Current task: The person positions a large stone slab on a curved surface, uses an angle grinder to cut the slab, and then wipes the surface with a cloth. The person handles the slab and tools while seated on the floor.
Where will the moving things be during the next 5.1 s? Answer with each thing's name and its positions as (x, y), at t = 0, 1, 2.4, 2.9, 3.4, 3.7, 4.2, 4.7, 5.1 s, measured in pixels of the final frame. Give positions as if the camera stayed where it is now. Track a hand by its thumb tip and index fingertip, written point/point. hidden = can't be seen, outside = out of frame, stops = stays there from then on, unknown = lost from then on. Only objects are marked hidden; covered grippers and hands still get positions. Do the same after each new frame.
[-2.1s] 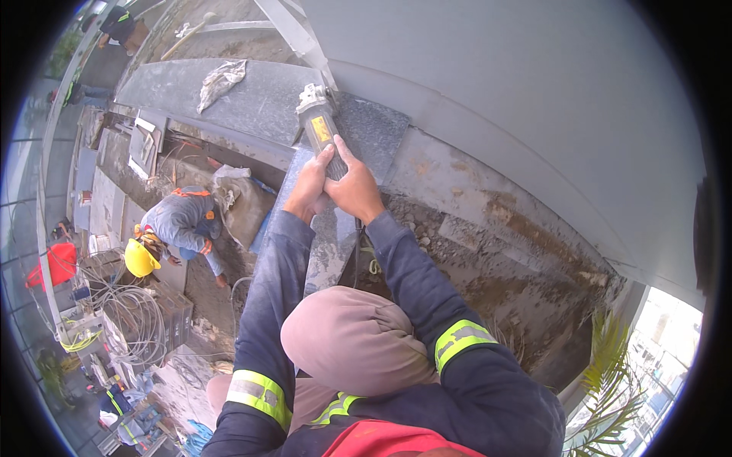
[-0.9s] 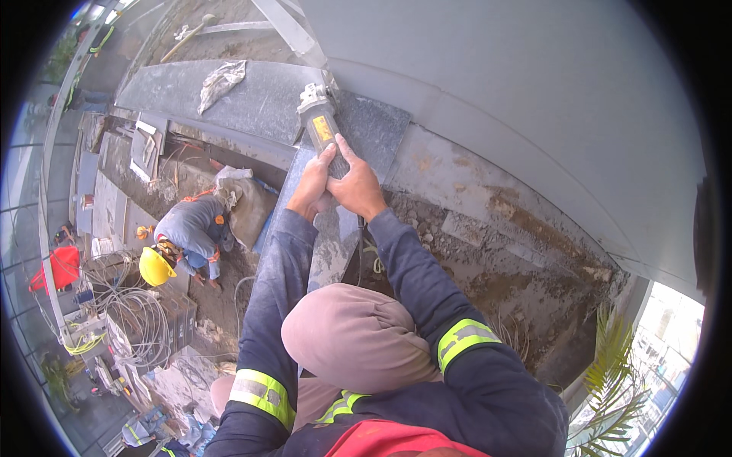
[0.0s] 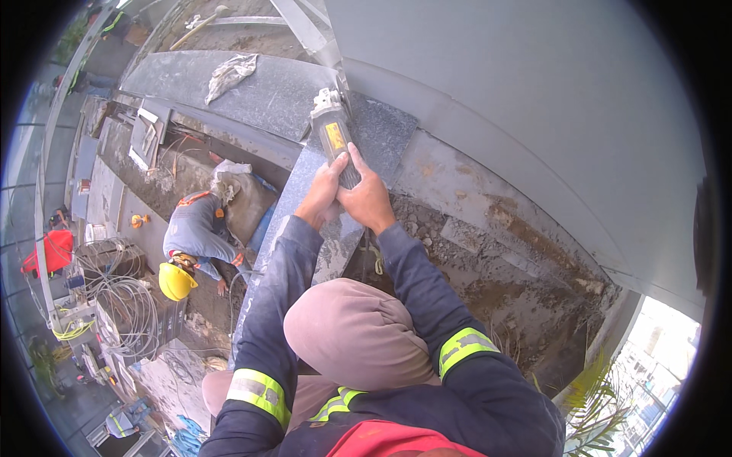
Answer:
angle grinder: (335, 136) (337, 141) (339, 147) (338, 140) (339, 146) (341, 152) (338, 145) (340, 151) (342, 154)
left hand: (343, 155)/(353, 158) (346, 159)/(356, 161) (349, 167)/(360, 169) (347, 158)/(357, 160) (348, 166)/(359, 169) (351, 173)/(363, 176) (347, 165)/(357, 168) (350, 172)/(362, 175) (352, 175)/(362, 178)
right hand: (334, 185)/(353, 144) (336, 190)/(356, 148) (340, 198)/(359, 155) (337, 189)/(355, 148) (338, 197)/(358, 156) (340, 203)/(360, 161) (336, 194)/(357, 154) (340, 202)/(359, 160) (341, 207)/(360, 165)

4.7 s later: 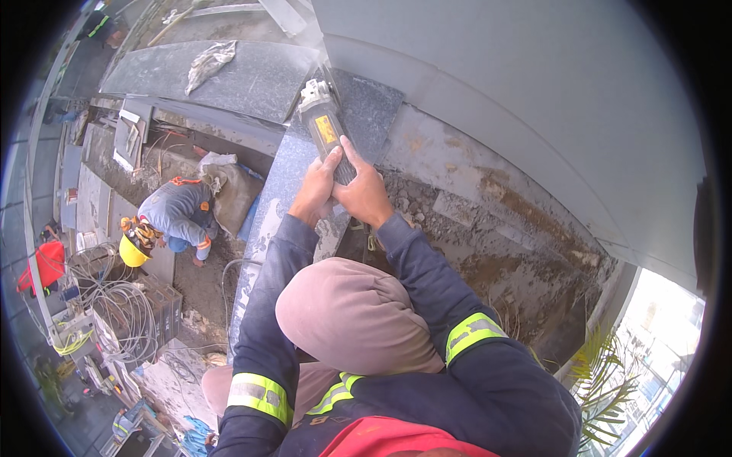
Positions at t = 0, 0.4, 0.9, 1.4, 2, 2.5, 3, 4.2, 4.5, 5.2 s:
angle grinder: (325, 129) (327, 132) (324, 125) (331, 138) (328, 132) (329, 137) (332, 142) (335, 147) (332, 144) (338, 154)
left hand: (336, 150)/(348, 152) (338, 153)/(349, 156) (334, 141)/(344, 146) (341, 159)/(352, 162) (337, 152)/(347, 154) (339, 158)/(349, 160) (343, 163)/(351, 163) (346, 170)/(355, 170) (343, 164)/(353, 164) (348, 176)/(358, 175)
right hand: (328, 180)/(345, 136) (329, 185)/(346, 142) (325, 174)/(344, 132) (333, 191)/(351, 145) (329, 186)/(348, 142) (331, 190)/(349, 146) (334, 195)/(352, 150) (336, 201)/(353, 157) (334, 196)/(351, 153) (340, 208)/(357, 162)

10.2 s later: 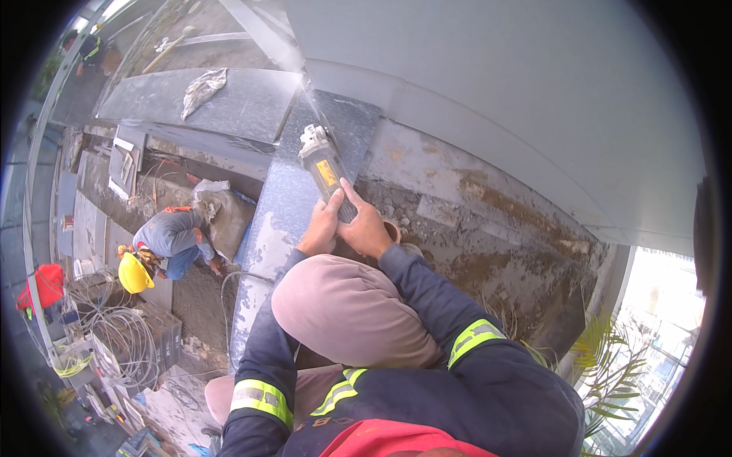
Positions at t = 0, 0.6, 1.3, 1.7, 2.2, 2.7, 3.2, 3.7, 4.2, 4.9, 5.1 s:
angle grinder: (326, 173) (322, 164) (329, 176) (330, 177) (325, 166) (332, 179) (332, 178) (328, 171) (334, 186) (328, 176) (326, 174)
left hand: (338, 191)/(347, 191) (333, 181)/(342, 183) (339, 180)/(344, 185) (340, 179)/(344, 185) (334, 168)/(338, 173) (344, 182)/(346, 188) (342, 180)/(343, 185) (340, 173)/(342, 178) (346, 187)/(349, 191) (339, 178)/(341, 182) (337, 175)/(341, 180)
right hand: (330, 220)/(345, 178) (327, 211)/(340, 171) (340, 231)/(349, 187) (341, 230)/(350, 186) (333, 218)/(343, 176) (341, 234)/(352, 190) (339, 230)/(351, 187) (338, 223)/(348, 180) (343, 240)/(354, 195) (337, 228)/(347, 185) (336, 226)/(346, 183)

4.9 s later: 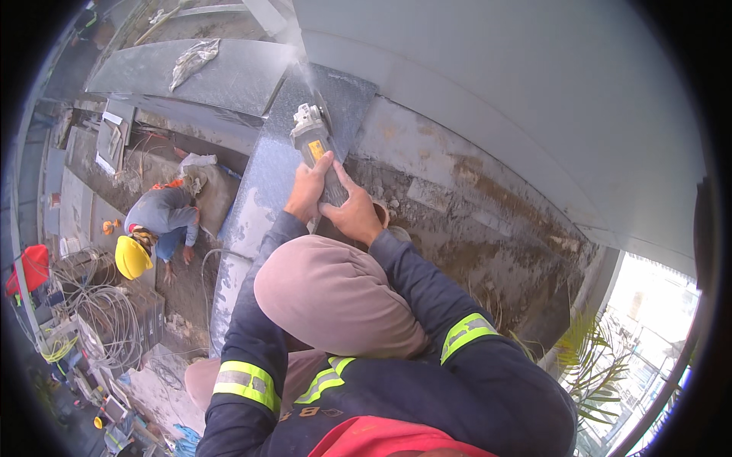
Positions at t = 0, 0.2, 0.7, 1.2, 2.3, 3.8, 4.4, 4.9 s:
angle grinder: (317, 152) (316, 149) (323, 165) (318, 156) (323, 166) (327, 174) (325, 168) (327, 174)
left hand: (329, 154)/(331, 159) (327, 151)/(330, 157) (334, 167)/(337, 172) (330, 159)/(333, 164) (333, 169)/(336, 172) (337, 178)/(338, 179) stops
right hand: (324, 206)/(337, 162) (322, 204)/(336, 160) (329, 220)/(342, 173) (325, 212)/(338, 168) (329, 222)/(342, 177) (334, 229)/(346, 183) (331, 223)/(343, 178) (333, 229)/(345, 184)

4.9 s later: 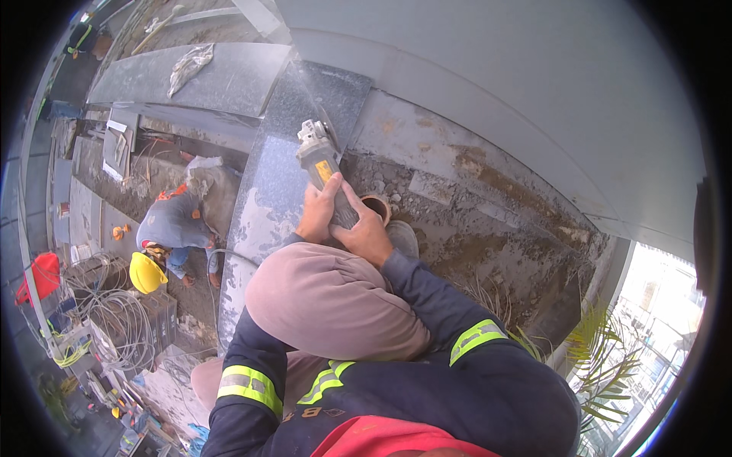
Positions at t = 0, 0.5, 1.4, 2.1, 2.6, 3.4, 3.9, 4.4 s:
angle grinder: (325, 171) (329, 177) (328, 177) (331, 187) (333, 191) (336, 195) (337, 195) (333, 188)
left hand: (335, 174)/(336, 176) (338, 180)/(339, 181) (338, 180)/(337, 179) (342, 194)/(341, 190) (344, 198)/(344, 194) (346, 202)/(344, 196) (346, 202)/(343, 198) (343, 195)/(341, 191)
right hand: (333, 227)/(343, 181) (338, 235)/(349, 189) (337, 234)/(348, 186) (340, 246)/(354, 197) (341, 250)/(355, 202) (346, 254)/(357, 206) (347, 254)/(357, 206) (343, 247)/(354, 198)

